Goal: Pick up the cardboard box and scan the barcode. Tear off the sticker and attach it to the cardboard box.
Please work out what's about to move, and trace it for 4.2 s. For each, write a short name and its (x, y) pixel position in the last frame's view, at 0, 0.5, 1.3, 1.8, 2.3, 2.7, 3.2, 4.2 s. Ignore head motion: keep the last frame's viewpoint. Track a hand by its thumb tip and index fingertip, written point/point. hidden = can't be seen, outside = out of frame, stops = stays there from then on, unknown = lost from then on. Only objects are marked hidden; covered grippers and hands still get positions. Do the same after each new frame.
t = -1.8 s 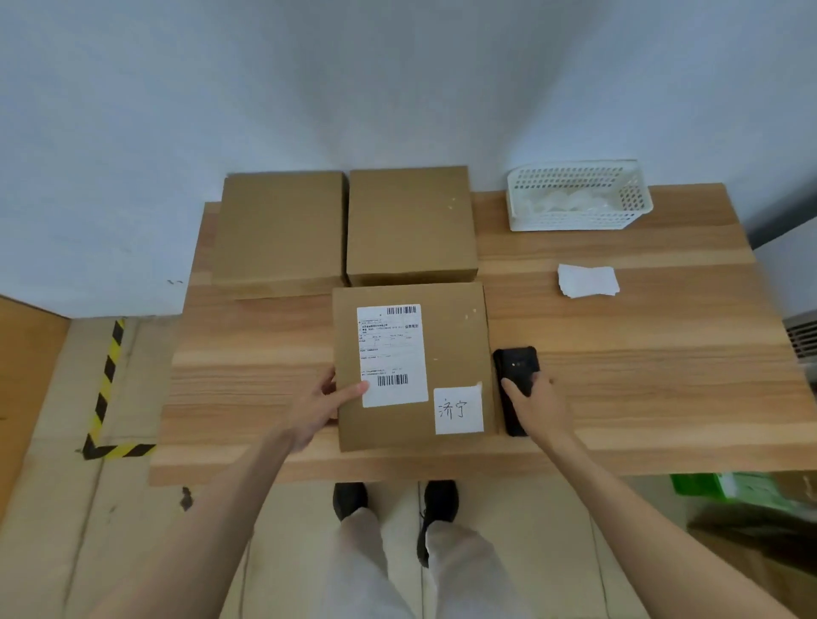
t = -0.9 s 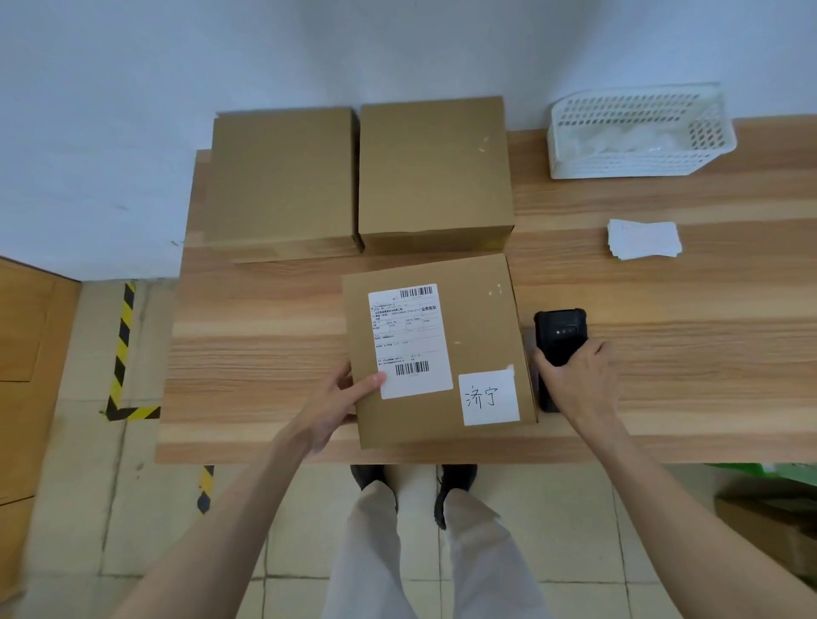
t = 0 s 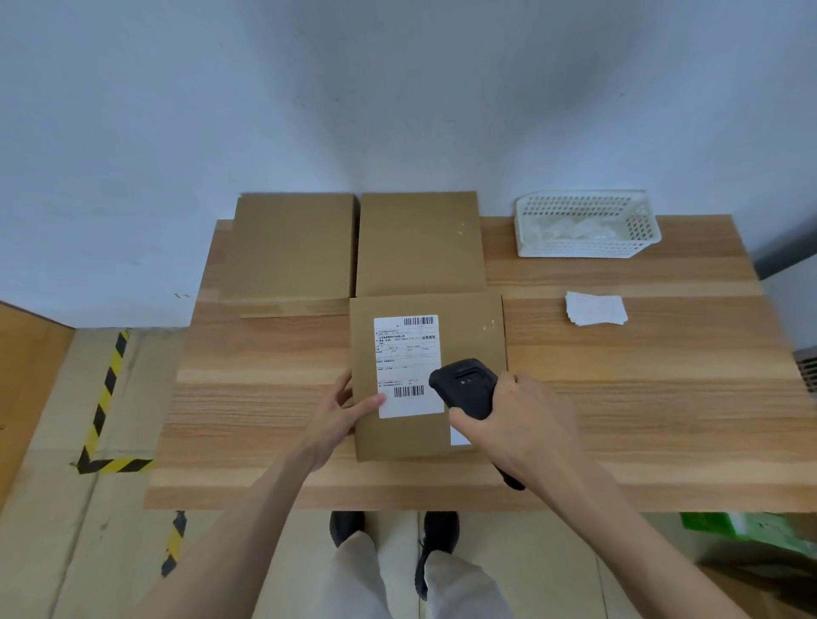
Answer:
black handheld barcode scanner: (477, 415) (483, 412) (550, 404) (539, 409) stops
white sticker with red print: hidden hidden hidden hidden hidden hidden (596, 308) (591, 281)
left hand: (386, 398)/(369, 365) (385, 400)/(370, 367) (378, 398)/(372, 379) (386, 388)/(383, 379) (411, 327)/(400, 321) (568, 312)/(559, 309) (583, 309)/(571, 295) (592, 293)/(585, 294)
right hand: (453, 401)/(495, 402) (459, 396)/(504, 395) (529, 396)/(564, 403) (514, 406)/(553, 407) (566, 367)/(586, 375) (621, 322)/(624, 329) (612, 305)/(621, 300) (605, 294)/(604, 301)

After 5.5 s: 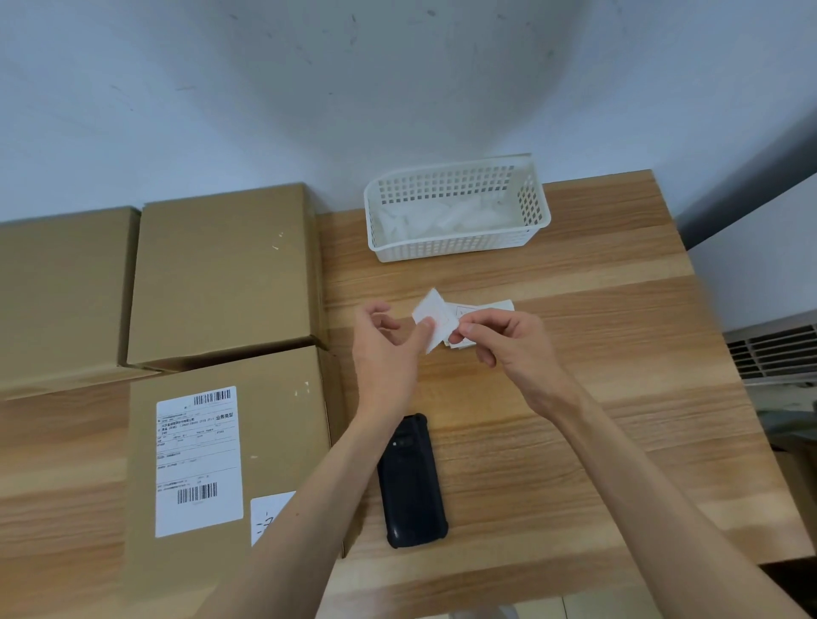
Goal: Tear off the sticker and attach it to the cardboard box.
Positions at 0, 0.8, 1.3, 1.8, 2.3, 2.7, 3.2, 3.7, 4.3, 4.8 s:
white sticker with red print: (435, 319) (449, 344) (460, 338) (464, 300) (452, 300) (438, 292) (313, 255) (321, 277) (427, 252) (442, 295)
translucent sticker backing paper: hidden hidden hidden hidden hidden (464, 270) (510, 223) (476, 208) hidden hidden
left hand: (426, 317)/(398, 306) (448, 338)/(456, 342) (457, 336)/(469, 346) (476, 301)/(491, 316) (427, 292)/(437, 295) (397, 279)/(414, 282) (272, 236)/(290, 242) (294, 258)/(305, 261) (413, 230)/(434, 228) (437, 259)/(461, 264)
right hand: (465, 326)/(456, 332) (453, 339)/(447, 346) (461, 338)/(452, 352) (478, 296)/(475, 319) (482, 309)/(478, 315) (477, 295)/(473, 300) (527, 220)/(519, 217) (487, 192)/(481, 190) (430, 237)/(433, 240) (445, 270)/(445, 277)

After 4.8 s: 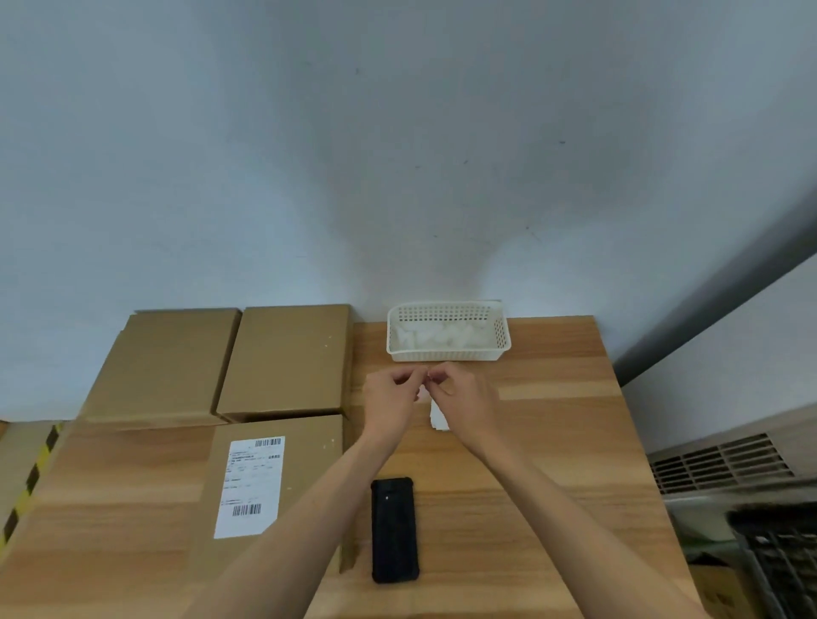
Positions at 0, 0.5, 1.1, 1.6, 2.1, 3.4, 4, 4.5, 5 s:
cardboard box with shipping label and handwritten note: (273, 498) (273, 498) (273, 498) (273, 498) (273, 498) (276, 496) (266, 477) (328, 393) outside
white sticker with red print: (424, 388) (342, 416) (294, 480) (316, 478) (316, 480) (312, 481) (304, 462) (386, 391) outside
left hand: (422, 368)/(433, 373) (316, 421)/(314, 421) (260, 480)/(260, 482) (285, 476)/(284, 483) (304, 455)/(283, 481) (218, 508)/(195, 485) (197, 504)/(205, 483) (251, 410)/(258, 382) (649, 426)/(654, 357)
right hand: (426, 375)/(427, 378) (366, 404)/(361, 401) (317, 474)/(314, 475) (336, 468)/(336, 472) (319, 464)/(343, 478) (309, 502)/(339, 478) (300, 494)/(323, 472) (384, 434)/(408, 403) outside

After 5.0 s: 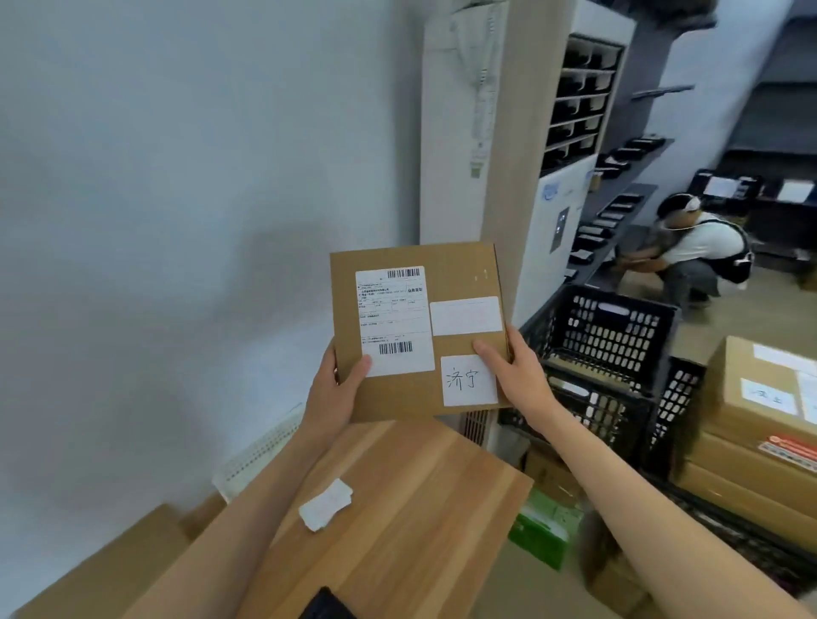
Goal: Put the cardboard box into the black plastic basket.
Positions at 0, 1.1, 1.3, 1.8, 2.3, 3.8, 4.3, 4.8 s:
cardboard box with shipping label and handwritten note: (419, 331) (640, 290) (642, 285) (611, 318) (589, 354) (612, 345) (612, 345) hidden
white sticker with red print: (465, 315) (691, 290) (688, 283) (647, 316) (621, 348) (615, 368) (615, 368) hidden
left hand: (367, 354)/(355, 333) (588, 283)/(576, 268) (596, 276)/(580, 265) (580, 302)/(568, 293) (561, 332)/(553, 329) (559, 283)/(543, 276) (457, 322)/(435, 314) (262, 460)/(225, 450)
right hand: (479, 343)/(488, 322) (694, 312)/(711, 304) (689, 304)/(705, 296) (647, 332)/(662, 330) (622, 358)/(636, 364) (580, 282)/(584, 287) (484, 309)/(486, 311) (321, 405)/(319, 391)

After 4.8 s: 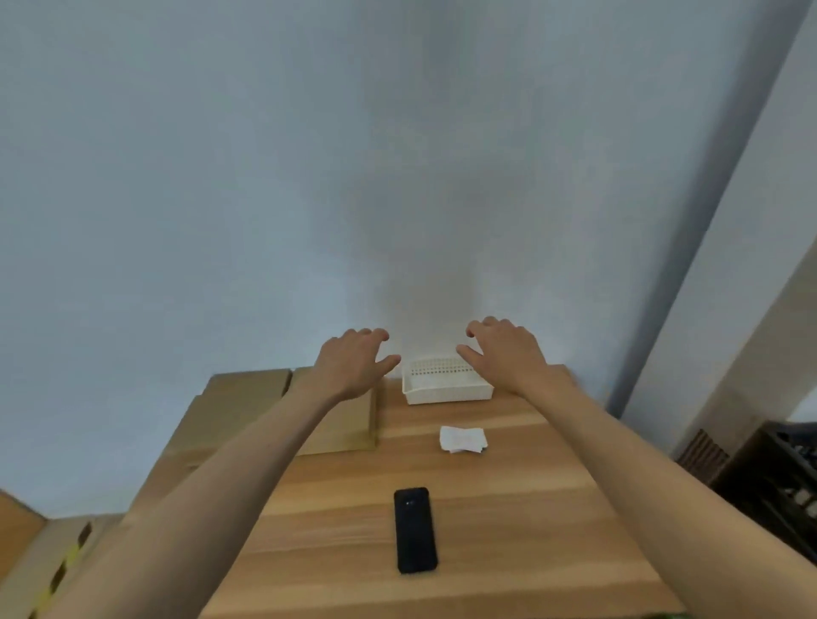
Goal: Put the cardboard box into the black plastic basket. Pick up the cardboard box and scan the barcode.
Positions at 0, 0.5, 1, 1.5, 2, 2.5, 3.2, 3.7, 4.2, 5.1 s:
cardboard box with yellow tape and torn labels: (336, 415) (336, 415) (336, 415) (328, 399) (336, 423) (331, 422) (323, 416) (331, 398) (325, 433) (323, 489)
left hand: (399, 351)/(386, 333) (280, 401)/(277, 385) (270, 419)/(263, 416) (283, 424)/(278, 420) (289, 450)/(280, 453) (282, 449)/(282, 449) (271, 399)/(273, 409) (282, 383)/(281, 393) (286, 404)/(280, 407) (265, 483)/(246, 518)
right hand: (459, 341)/(469, 332) (336, 400)/(354, 402) (335, 404)/(349, 411) (345, 409)/(367, 412) (356, 437)/(375, 440) (342, 438)/(366, 432) (342, 396)/(357, 402) (347, 382)/(363, 381) (350, 400)/(361, 400) (351, 432)/(367, 418)

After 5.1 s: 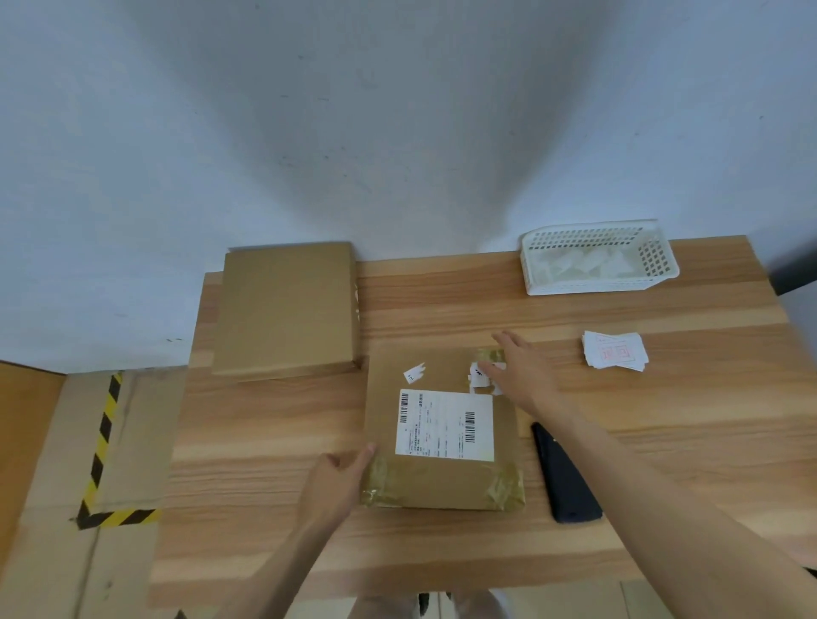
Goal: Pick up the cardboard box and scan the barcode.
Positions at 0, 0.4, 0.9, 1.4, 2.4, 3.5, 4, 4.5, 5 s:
black handheld barcode scanner: (566, 472) (566, 472) (566, 472) (572, 485) (594, 467) (516, 472) (526, 464) (563, 475) (561, 476)
left hand: (375, 441)/(347, 467) (386, 458)/(378, 479) (391, 402)/(377, 366) (386, 409)/(372, 398) (390, 419)/(381, 410) (387, 421)/(380, 407) (387, 418)/(375, 403) (376, 418)/(363, 401) (399, 402)/(381, 385)
right hand: (482, 360)/(494, 333) (479, 368)/(487, 348) (502, 422)/(515, 418) (552, 502)/(599, 493) (569, 447)/(593, 466) (492, 455)/(529, 461) (500, 443)/(542, 459) (535, 460)/(573, 475) (559, 441)/(585, 442)

